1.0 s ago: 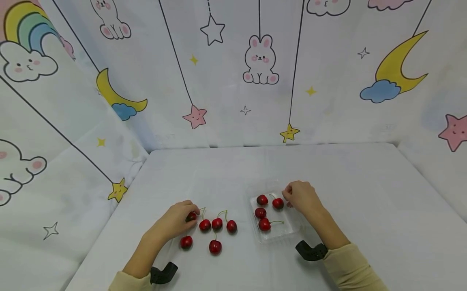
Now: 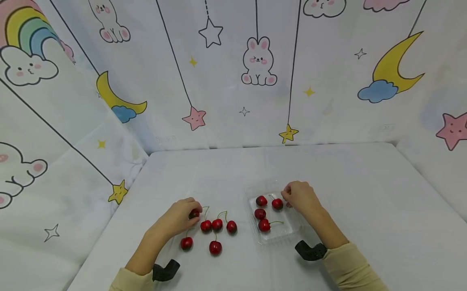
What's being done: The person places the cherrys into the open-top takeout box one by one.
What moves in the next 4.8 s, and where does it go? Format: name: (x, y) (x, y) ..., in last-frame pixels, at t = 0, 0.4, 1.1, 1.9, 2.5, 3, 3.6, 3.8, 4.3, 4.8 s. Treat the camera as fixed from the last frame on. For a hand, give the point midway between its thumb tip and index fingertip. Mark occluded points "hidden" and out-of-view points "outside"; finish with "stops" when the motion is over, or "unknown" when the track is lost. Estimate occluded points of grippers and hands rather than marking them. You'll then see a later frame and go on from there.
pair of red cherries joined at the stems: (200, 220) (202, 219) (207, 217) (212, 212) (215, 209) (221, 205) (224, 203) (225, 202) stops
left hand: (202, 218) (205, 215) (210, 213) (214, 209) (217, 206) (220, 203) (224, 202) (225, 202) stops

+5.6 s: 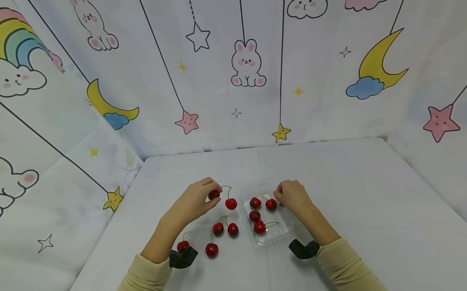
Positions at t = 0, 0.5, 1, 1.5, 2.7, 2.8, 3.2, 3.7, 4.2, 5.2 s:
pair of red cherries joined at the stems: (223, 199) (224, 197) (228, 196) (232, 196) (245, 198) (246, 198) (251, 199) (258, 204) (262, 207) (268, 217)
left hand: (222, 198) (223, 196) (227, 196) (231, 196) (245, 197) (246, 197) (252, 199) (259, 203) (262, 206) (268, 214)

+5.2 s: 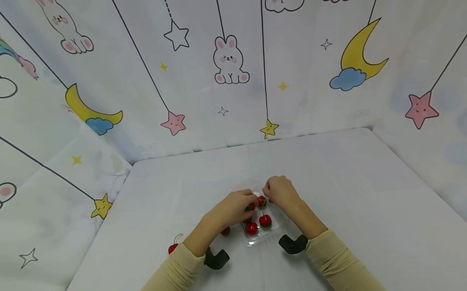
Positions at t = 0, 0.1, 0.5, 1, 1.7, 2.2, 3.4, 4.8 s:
left hand: (257, 211) (258, 211) (261, 213) (264, 214) (263, 213) (251, 202) (217, 219) (216, 231)

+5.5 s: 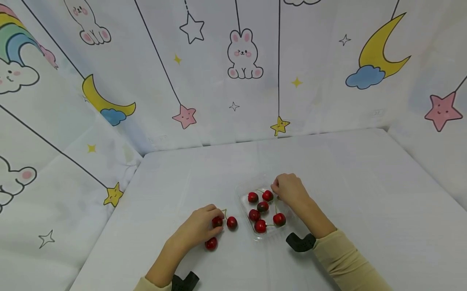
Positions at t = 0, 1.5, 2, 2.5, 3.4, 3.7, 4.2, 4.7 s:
pair of red cherries joined at the stems: (225, 221) (223, 219) (222, 218) (220, 215) (219, 209) (220, 206) (222, 201) (231, 195)
left hand: (224, 226) (223, 221) (221, 218) (221, 215) (220, 209) (221, 207) (223, 201) (232, 197)

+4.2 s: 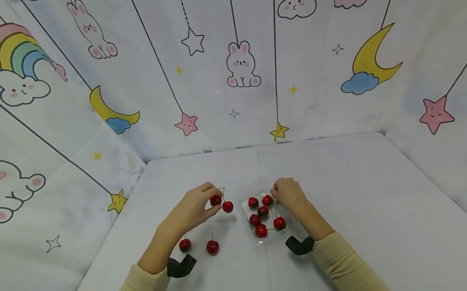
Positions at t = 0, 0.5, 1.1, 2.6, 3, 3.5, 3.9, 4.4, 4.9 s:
pair of red cherries joined at the stems: (222, 204) (230, 198) (247, 198) (265, 214) (266, 216) (266, 218) (266, 219) stops
left hand: (223, 204) (232, 200) (250, 200) (269, 213) (269, 216) (269, 217) (269, 219) (270, 221) (270, 223)

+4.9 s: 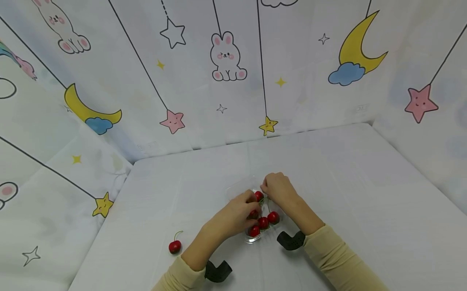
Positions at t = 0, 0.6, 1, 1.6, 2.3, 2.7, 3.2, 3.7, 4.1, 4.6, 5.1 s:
left hand: (260, 220) (260, 220) (259, 221) (252, 213) (216, 209) (198, 217) (183, 232) (178, 240) (177, 246) stops

